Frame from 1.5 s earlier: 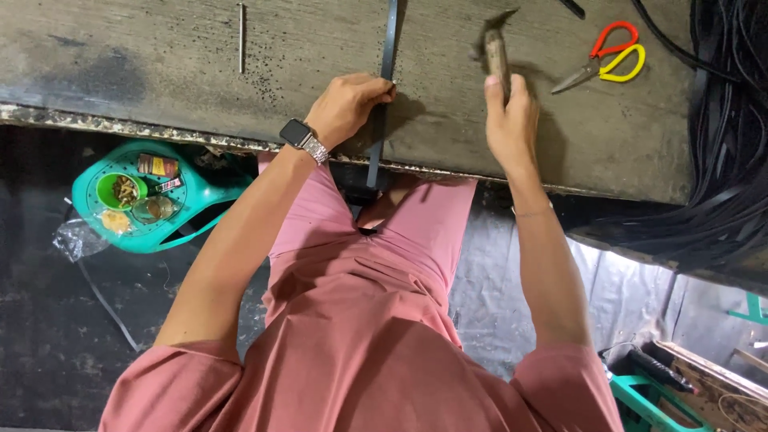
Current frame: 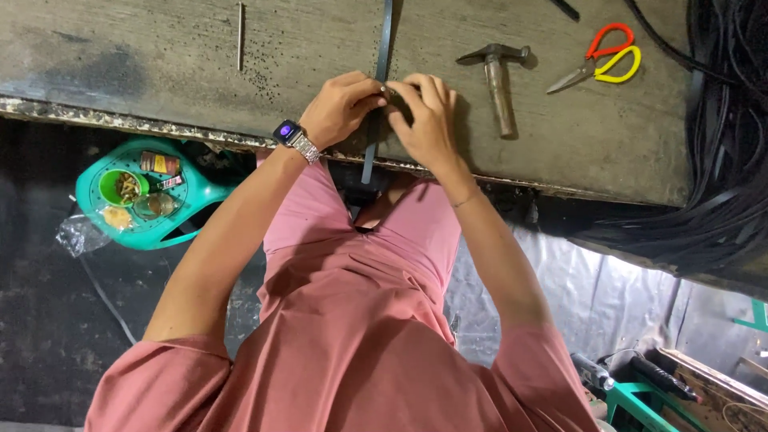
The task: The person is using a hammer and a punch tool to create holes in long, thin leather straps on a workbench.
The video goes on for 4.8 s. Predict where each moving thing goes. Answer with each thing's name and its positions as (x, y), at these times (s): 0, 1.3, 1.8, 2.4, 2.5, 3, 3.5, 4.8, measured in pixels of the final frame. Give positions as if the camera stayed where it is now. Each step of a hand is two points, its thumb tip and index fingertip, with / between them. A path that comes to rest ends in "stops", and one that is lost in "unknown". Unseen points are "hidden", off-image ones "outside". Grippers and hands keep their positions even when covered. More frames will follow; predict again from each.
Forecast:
wooden-handled hammer: (498, 84) (498, 84) (498, 84) (498, 84) (498, 84) (497, 75) (419, 99) (481, 77)
thin metal punch tool: (384, 90) (353, 60) (368, 76) (369, 76) (371, 77) (385, 86) hidden (361, 73)
left hand: (382, 98)/(381, 95) (361, 60)/(363, 70) (374, 81)/(376, 83) (370, 81)/(375, 87) (366, 85)/(374, 91) (382, 91)/(374, 95) (382, 94)/(380, 93) (354, 60)/(362, 68)
right hand: (395, 106)/(393, 87) (366, 123)/(380, 85) (363, 137)/(383, 89) (364, 136)/(383, 87) (364, 136)/(383, 88) (493, 95)/(508, 91) (420, 119)/(439, 131) (373, 115)/(385, 99)

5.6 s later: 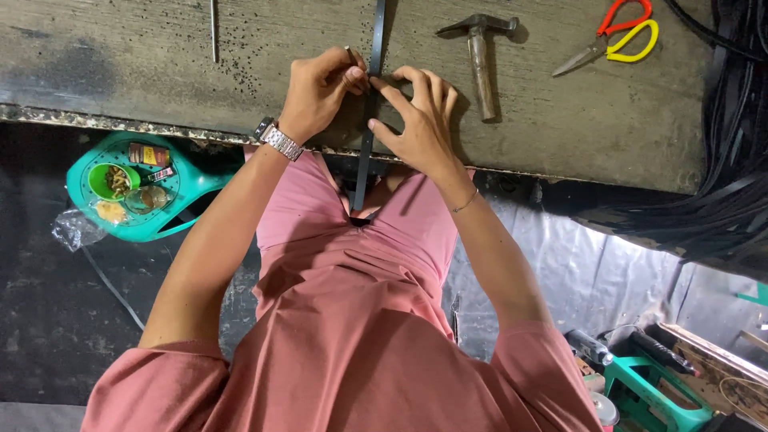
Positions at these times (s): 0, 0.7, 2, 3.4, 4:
wooden-handled hammer: (481, 62) (481, 62) (481, 62) (433, 103) (477, 63)
thin metal punch tool: (356, 65) (368, 69) (368, 69) (378, 89) (379, 88)
left hand: (364, 69)/(361, 74) (358, 79)/(367, 80) (362, 80)/(368, 88) (376, 90)/(376, 90) (377, 96)/(377, 90)
right hand: (372, 121)/(373, 82) (385, 115)/(389, 84) (614, 325)/(519, 345) (434, 134)/(455, 151) (408, 99)/(411, 82)

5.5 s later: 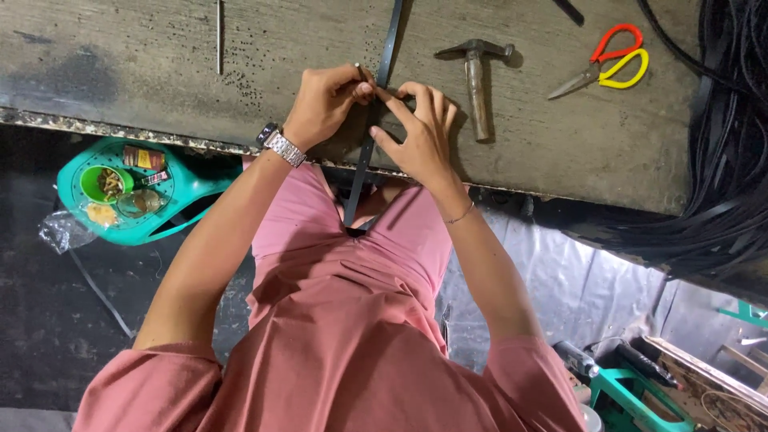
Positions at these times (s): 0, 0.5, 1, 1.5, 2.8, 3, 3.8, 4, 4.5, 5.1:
wooden-handled hammer: (476, 84) (476, 84) (476, 84) (476, 84) (503, 72) (495, 68) stops
thin metal punch tool: (365, 78) (366, 74) (368, 75) (378, 85) (388, 90) (386, 89) (369, 70) (369, 76) (369, 74) (382, 94)
left hand: (372, 83)/(369, 86) (373, 82)/(372, 85) (373, 82)/(372, 87) (376, 92)/(375, 96) (384, 98)/(388, 96) (386, 100)/(385, 92) (374, 80)/(370, 83) (372, 84)/(369, 87) (369, 83)/(372, 90) (376, 96)/(371, 104)
right hand: (373, 127)/(378, 93) (373, 127)/(377, 87) (374, 126)/(377, 88) (451, 96)/(485, 77) (493, 85)/(519, 78) (435, 90)/(445, 63) (367, 135)/(379, 87) (365, 134)/(380, 85) (363, 135)/(381, 88) (486, 80)/(500, 70)

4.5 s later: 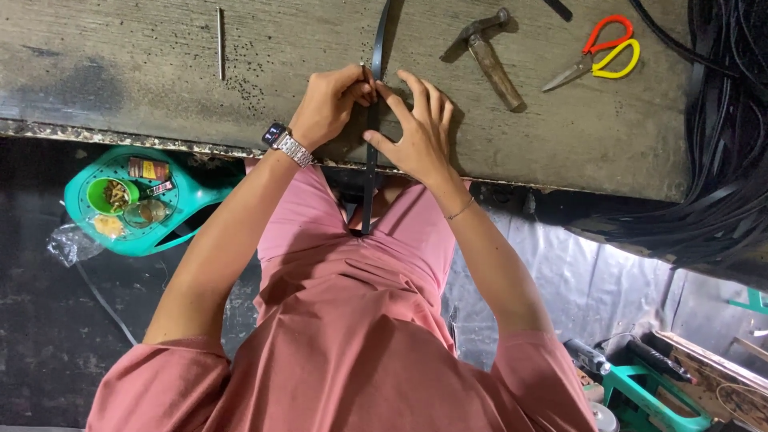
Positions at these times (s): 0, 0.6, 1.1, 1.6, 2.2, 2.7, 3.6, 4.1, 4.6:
wooden-handled hammer: (490, 61) (484, 63) (421, 111) (430, 117) (465, 102) (479, 79) stops
thin metal punch tool: (366, 74) (379, 93) (377, 96) (376, 86) (383, 98) (371, 88) (366, 72) (367, 72) (368, 84)
left hand: (366, 83)/(370, 90) (373, 96)/(369, 103) (378, 95)/(372, 104) (372, 100)/(374, 105) (379, 102)/(374, 105) (380, 105)/(377, 105) (376, 83)/(373, 87) (378, 84)/(373, 88) (375, 91)/(374, 97)
right hand: (363, 134)/(378, 88) (480, 76)/(493, 65) (427, 133)/(441, 115) (428, 146)/(438, 141) (452, 120)/(464, 120) (374, 113)/(375, 91) (366, 136)/(379, 87) stops

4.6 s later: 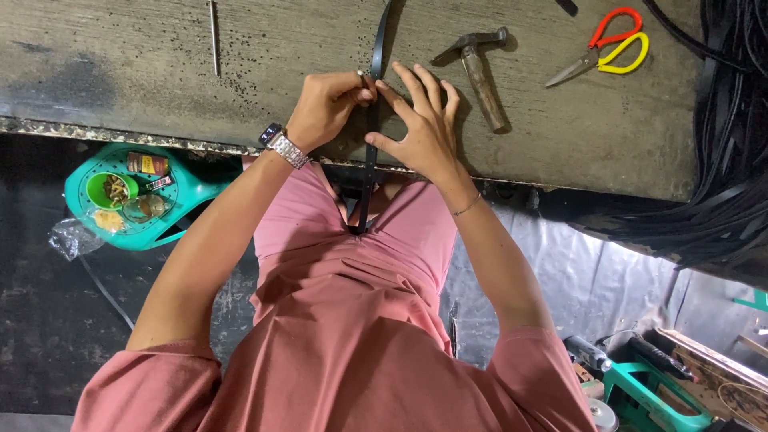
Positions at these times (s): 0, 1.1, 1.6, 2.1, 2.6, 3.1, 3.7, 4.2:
wooden-handled hammer: (479, 77) (477, 72) (413, 123) (484, 76) stops
thin metal punch tool: (365, 82) (380, 108) (382, 108) (384, 107) (377, 97) (350, 34) (364, 71) (367, 71)
left hand: (371, 89)/(370, 96) (376, 112)/(374, 119) (371, 108)/(377, 114) (379, 110)/(377, 116) (377, 106)/(377, 113) (365, 45)/(364, 50) (375, 83)/(370, 86) (375, 81)/(368, 88)
right hand: (363, 135)/(376, 84) (467, 84)/(490, 75) (416, 152)/(426, 142) (474, 89)/(495, 87) (370, 131)/(375, 97) (364, 131)/(377, 80) stops

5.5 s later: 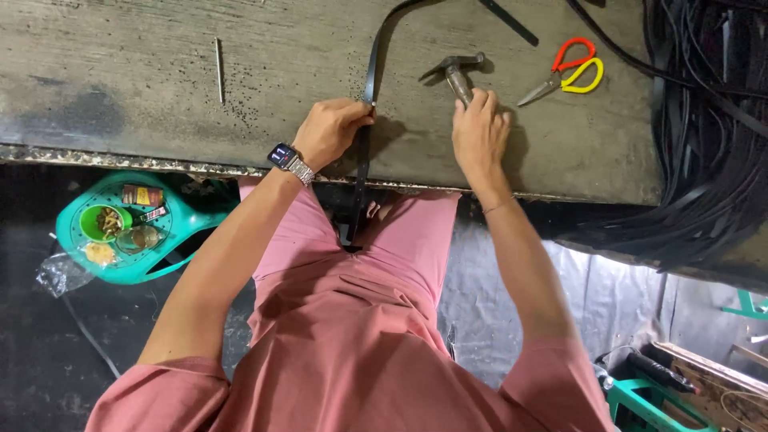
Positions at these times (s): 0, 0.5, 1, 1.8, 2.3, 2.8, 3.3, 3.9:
wooden-handled hammer: (462, 88) (412, 111) (452, 115) (460, 87) stops
thin metal punch tool: (373, 108) (373, 109) (369, 115) (340, 57) (352, 83) (355, 84) (360, 85) (373, 93)
left hand: (370, 115)/(365, 120) (367, 115)/(365, 121) (365, 115)/(353, 123) (353, 64)/(353, 81) (361, 90)/(362, 94) (359, 91)/(357, 102) (361, 95)/(359, 107) (368, 102)/(366, 106)
right hand: (457, 103)/(473, 94) (416, 136)/(427, 149) (441, 130)/(454, 144) (357, 130)/(365, 109) (357, 132)/(365, 86) (358, 132)/(367, 85) (366, 126)/(376, 88) (447, 108)/(457, 126)

